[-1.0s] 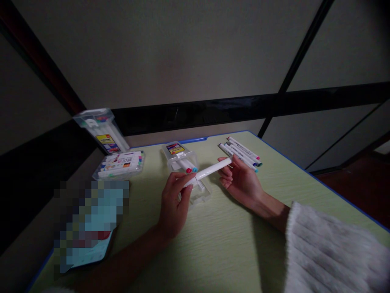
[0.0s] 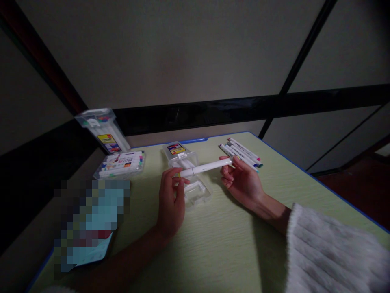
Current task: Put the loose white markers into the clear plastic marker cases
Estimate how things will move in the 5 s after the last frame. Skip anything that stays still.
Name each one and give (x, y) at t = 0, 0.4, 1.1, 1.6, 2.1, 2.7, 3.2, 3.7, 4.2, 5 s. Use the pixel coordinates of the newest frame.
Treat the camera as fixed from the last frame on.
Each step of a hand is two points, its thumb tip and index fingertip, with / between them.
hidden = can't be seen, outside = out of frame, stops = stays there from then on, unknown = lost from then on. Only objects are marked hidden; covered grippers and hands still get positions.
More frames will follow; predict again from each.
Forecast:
white marker with yellow ends: (205, 168) (206, 166) (206, 166) (201, 172) (199, 172) (196, 175) (194, 176) (192, 177) (189, 177) (183, 172)
left hand: (183, 180)/(183, 171) (184, 183)/(190, 171) (184, 186)/(193, 175) (185, 186)/(193, 174) (184, 187)/(192, 174) (185, 187)/(191, 174) (184, 187)/(191, 174) (186, 187)/(192, 176) (195, 190)/(193, 176) (187, 183)/(185, 168)
right hand: (231, 157)/(223, 159) (230, 157)/(222, 158) (224, 163)/(216, 160) (209, 183)/(204, 170) (209, 185)/(203, 170) (206, 187)/(197, 174) (205, 190)/(198, 176) (204, 192)/(202, 181) (203, 196)/(194, 183) (204, 197)/(193, 185)

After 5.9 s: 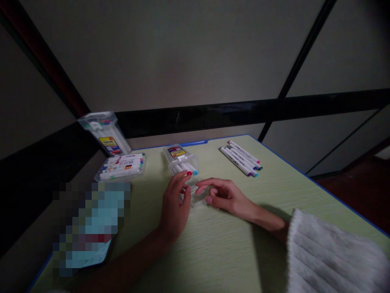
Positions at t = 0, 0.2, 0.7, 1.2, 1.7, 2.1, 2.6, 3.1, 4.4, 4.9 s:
left hand: (188, 187)/(194, 177) (188, 189)/(195, 181) (188, 191)/(195, 182) (195, 195)/(200, 198) (203, 206)/(206, 215) stops
right hand: (204, 201)/(195, 189) (204, 201)/(195, 190) (203, 201)/(197, 193) (204, 197)/(201, 196) (206, 186)/(199, 180) (204, 188)/(194, 176) (204, 189)/(193, 176) (212, 179)/(208, 181) (233, 165)/(241, 163) (233, 165)/(240, 164)

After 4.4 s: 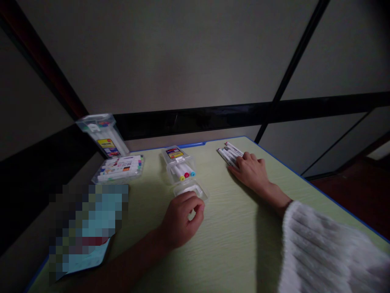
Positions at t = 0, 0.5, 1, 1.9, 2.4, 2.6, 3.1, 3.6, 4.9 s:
white marker with purple ends: (229, 160) (228, 161) (224, 148) (204, 174) (204, 176) (205, 175) (207, 179) (207, 183) (202, 179)
left hand: (200, 205)/(203, 215) (200, 205)/(202, 215) (200, 203)/(201, 215) (188, 188)/(189, 187) (188, 186)/(189, 191) (187, 186)/(188, 192) (187, 185)/(187, 199) (188, 186)/(197, 188) (181, 182)/(191, 189)
right hand: (230, 166)/(238, 164) (230, 166)/(236, 165) (229, 157)/(230, 159) (220, 169)/(224, 168) (226, 158)/(221, 169) (226, 158)/(221, 169) (223, 161)/(221, 175) (220, 162)/(219, 179) (222, 164)/(213, 170)

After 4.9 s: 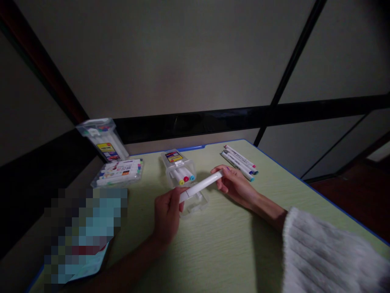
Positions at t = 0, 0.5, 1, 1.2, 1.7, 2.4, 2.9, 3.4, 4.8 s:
left hand: (181, 187)/(191, 194) (197, 199)/(199, 188) (197, 198)/(200, 194) (198, 200)/(201, 194) (201, 203)/(206, 198) (195, 198)/(200, 199) (189, 193)/(195, 192) (197, 199)/(199, 191) (194, 196)/(198, 203)
right hand: (221, 168)/(213, 175) (225, 162)/(217, 171) (226, 161)/(214, 173) (225, 161)/(215, 174) (226, 162)/(216, 176) (224, 163)/(212, 172) stops

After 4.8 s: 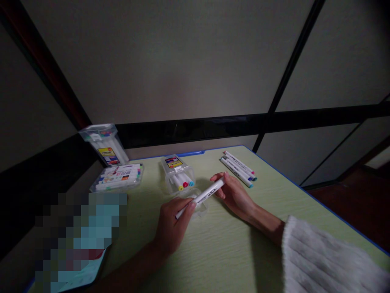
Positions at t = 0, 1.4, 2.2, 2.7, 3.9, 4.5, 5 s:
left hand: (193, 203)/(197, 210) (196, 206)/(199, 200) (198, 207)/(204, 201) (192, 202)/(192, 192) (192, 202)/(193, 213) (193, 204)/(196, 210) (191, 202)/(195, 207)

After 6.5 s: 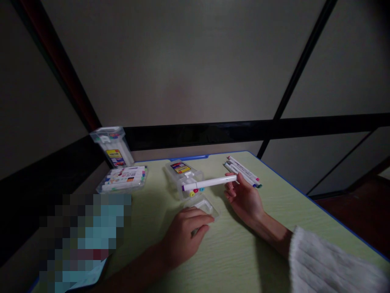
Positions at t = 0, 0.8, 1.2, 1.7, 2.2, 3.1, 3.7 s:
white marker with purple ends: (210, 183) (210, 181) (208, 183) (206, 187) (201, 192) (198, 195) (195, 193)
left hand: (209, 226)/(217, 224) (210, 224)/(215, 228) (210, 224)/(216, 228) (209, 224)/(216, 228) (209, 223)/(215, 228) (199, 217)/(206, 209) (198, 215)/(206, 204)
right hand: (237, 173)/(228, 176) (237, 174)/(229, 176) (230, 182)/(223, 181) (219, 194)/(213, 189) (208, 209)/(203, 197) (203, 214)/(198, 197) (203, 210)/(204, 201)

